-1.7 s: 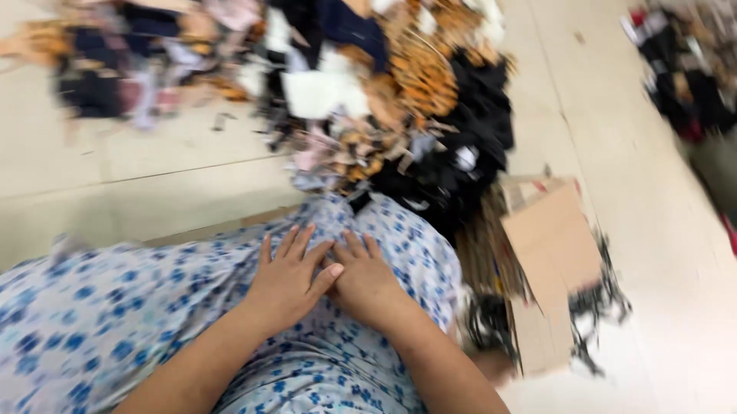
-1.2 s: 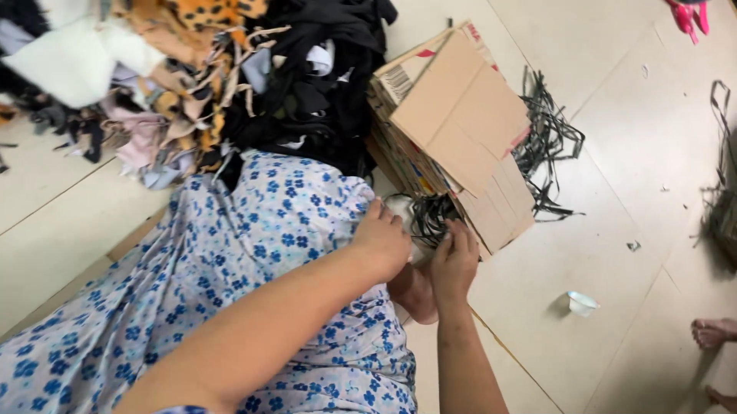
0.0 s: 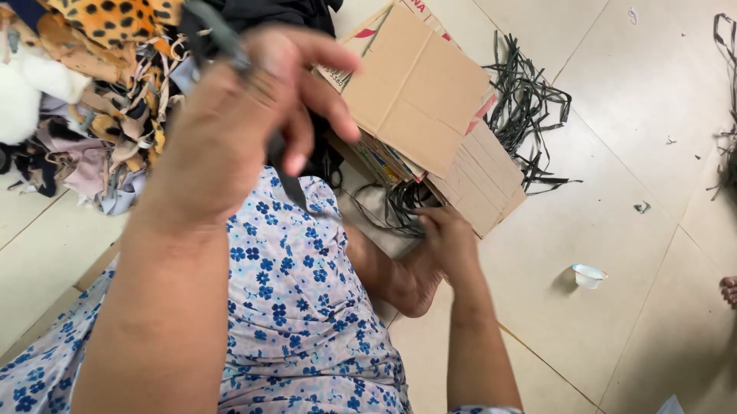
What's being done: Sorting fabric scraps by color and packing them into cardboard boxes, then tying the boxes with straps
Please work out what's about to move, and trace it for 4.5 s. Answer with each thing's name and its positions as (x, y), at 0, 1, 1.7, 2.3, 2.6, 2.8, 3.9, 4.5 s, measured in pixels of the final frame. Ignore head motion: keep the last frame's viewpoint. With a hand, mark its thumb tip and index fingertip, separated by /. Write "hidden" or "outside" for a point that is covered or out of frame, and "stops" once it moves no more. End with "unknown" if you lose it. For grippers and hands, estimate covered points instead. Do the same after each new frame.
dark plastic strap: (276, 155) (365, 144) outside outside stops
dark plastic strap: hidden (261, 227) outside outside outside outside (28, 311) outside
left hand: (285, 51)/(350, 71) (186, 113)/(234, 125) outside outside outside outside outside (242, 121)/(246, 97)
right hand: (423, 219)/(416, 211) (472, 230)/(457, 192) (42, 149)/(18, 149) outside outside (29, 326)/outside (60, 254)/(25, 236) (307, 126)/(312, 89)

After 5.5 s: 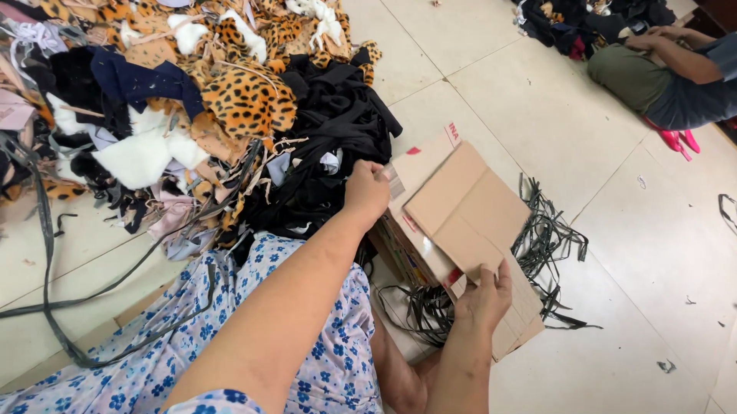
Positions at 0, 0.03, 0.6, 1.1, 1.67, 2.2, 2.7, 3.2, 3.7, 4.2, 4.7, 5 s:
cardboard piece with red print: (420, 173) (419, 170) (361, 96) (311, 154) (90, 211) (34, 276) (75, 286) (33, 299) (39, 300) stops
plain brown cardboard piece: (469, 210) (472, 211) (443, 197) (458, 188) stops
wide white fabric strip: (144, 155) (144, 155) (144, 155) (144, 155) (144, 155) (144, 155) (144, 155) (144, 155) (144, 155) (144, 155) (166, 142) (210, 105)
navy fabric scrap: (144, 83) (144, 83) (144, 83) (144, 83) (144, 83) (144, 83) (144, 83) (144, 83) (144, 83) (144, 83) (163, 78) (187, 41)
left hand: (382, 176)/(381, 173) (375, 170)/(375, 167) (282, 129)/(281, 128) (206, 152)/(218, 137) outside outside (13, 330)/outside (77, 328)/(17, 302) (81, 330)/(37, 288) (76, 310)/(38, 274) (144, 151)/(88, 123) (187, 120)/(156, 101)
right hand: (483, 268)/(504, 262) (484, 270)/(507, 264) (425, 212)/(458, 185) (397, 202)/(378, 166) (172, 209)/(136, 204) (64, 291)/(95, 263) (100, 299)/(138, 266) (102, 288)/(101, 254) (151, 257)/(152, 254) (148, 202)/(150, 180) (195, 121)/(175, 102) (220, 90)/(204, 72)

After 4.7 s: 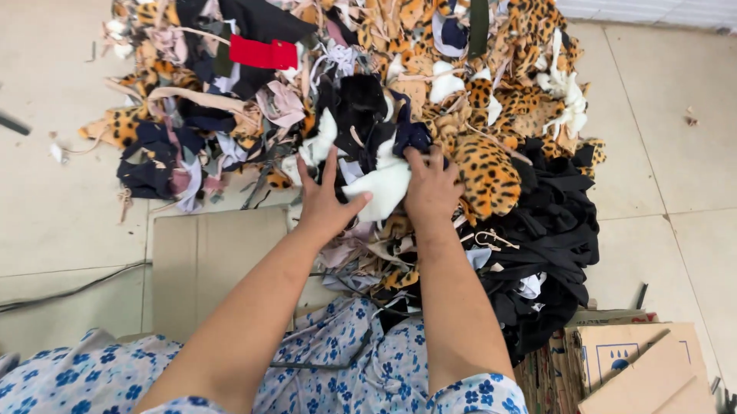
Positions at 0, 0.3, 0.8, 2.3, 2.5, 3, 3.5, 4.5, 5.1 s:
wide white fabric strip: (380, 190) (440, 177) (455, 178) (396, 275) (262, 280) (219, 255) (197, 253) (192, 261) (192, 261)
small white fabric scrap: hidden (349, 165) (360, 172) (360, 172) (360, 172) (360, 172) (360, 172) (384, 180) (368, 202)
navy fabric scrap: (410, 132) (458, 115) (488, 121) (468, 127) stops
left hand: (369, 203)/(335, 155) (420, 190)/(400, 158) (439, 192)/(414, 155) (356, 294)/(337, 249) (233, 271)/(238, 279) (176, 252)/(165, 248) (155, 258)/(132, 252) (346, 190)/(360, 158) (353, 247)/(341, 186)
right hand: (414, 180)/(406, 155) (459, 169)/(457, 148) (456, 171)/(472, 140) (421, 242)/(447, 216) (321, 239)/(337, 221) (272, 256)/(287, 245) (281, 242)/(296, 235) (398, 195)/(391, 179) (407, 224)/(399, 203)

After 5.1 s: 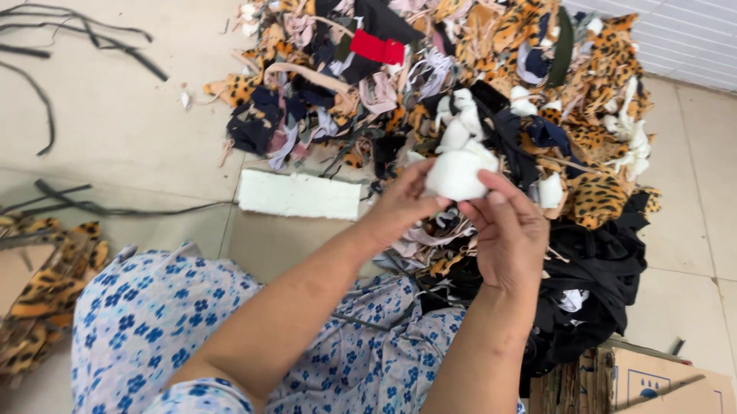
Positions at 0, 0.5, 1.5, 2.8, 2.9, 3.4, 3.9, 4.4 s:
small white fabric scrap: (461, 173) (315, 217) (309, 234) (299, 229) stops
ragged white fabric scrap: (415, 161) (415, 161) (415, 161) (438, 202) (408, 196) (278, 197) (293, 252) (292, 244)
left hand: (443, 204)/(437, 158) (307, 227)/(313, 210) (283, 218)/(278, 208) (440, 209)/(437, 219) (410, 191)/(417, 199) (265, 182)/(271, 178) (247, 241)/(247, 238) (253, 217)/(231, 211)
right hand: (493, 195)/(487, 178) (331, 224)/(328, 211) (339, 229)/(351, 230) (462, 192)/(469, 161) (440, 187)/(449, 152) (302, 238)/(300, 226) (320, 259)/(322, 248) (327, 246)/(327, 237)

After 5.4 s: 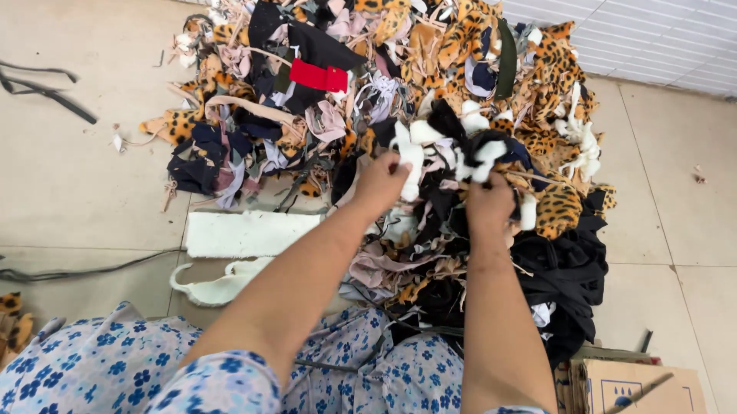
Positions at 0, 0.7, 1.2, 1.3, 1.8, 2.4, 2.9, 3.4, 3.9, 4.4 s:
long white fabric scrap: (409, 159) (388, 191) (264, 268) (248, 259) (242, 260) (239, 258) (225, 261) (243, 261) (234, 265) (234, 265)
left hand: (412, 174)/(407, 171) (361, 162)/(365, 163) (238, 263)/(257, 237) (212, 255)/(230, 233) (200, 257)/(195, 249) (172, 256)/(181, 255) (168, 253)/(178, 245) (192, 259)/(194, 252) (246, 301)/(245, 251) (305, 278)/(317, 228)
right hand: (473, 184)/(480, 177) (404, 195)/(404, 189) (262, 253)/(267, 254) (255, 254)/(261, 252) (285, 261)/(294, 253) (310, 261)/(305, 257) (290, 263)/(296, 263) (294, 262)/(296, 250) (263, 276)/(263, 249) (360, 227)/(362, 205)

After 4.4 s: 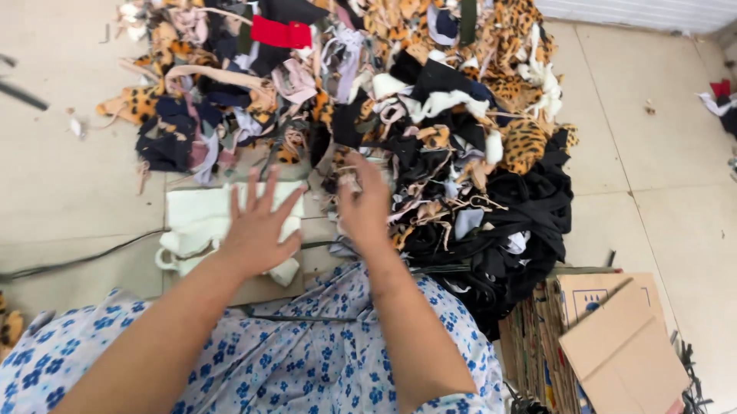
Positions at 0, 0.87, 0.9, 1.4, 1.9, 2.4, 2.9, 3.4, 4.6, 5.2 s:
short white fabric piece: (494, 147) (526, 179) (514, 184) (323, 246) (264, 273) (265, 267) (235, 285) stops
twisted white fabric scrap: (451, 102) (451, 102) (451, 102) (451, 102) (451, 102) (451, 102) (450, 100) (534, 81) (244, 240) (232, 257)
left hand: (301, 234)/(307, 185) (488, 176)/(494, 172) (484, 182)/(485, 176) (307, 232)/(301, 223) (247, 267)/(244, 259) (249, 271)/(251, 270) (415, 142)/(425, 121) (437, 114)/(460, 82) (210, 242)/(210, 230) (207, 270)/(204, 256)
right hand: (347, 180)/(347, 158) (550, 179)/(543, 175) (535, 182)/(530, 179) (324, 240)/(327, 207) (281, 271)/(279, 261) (277, 276)/(273, 277) (470, 123)/(468, 100) (555, 76)/(554, 73) (261, 251)/(254, 242) (249, 288)/(234, 274)

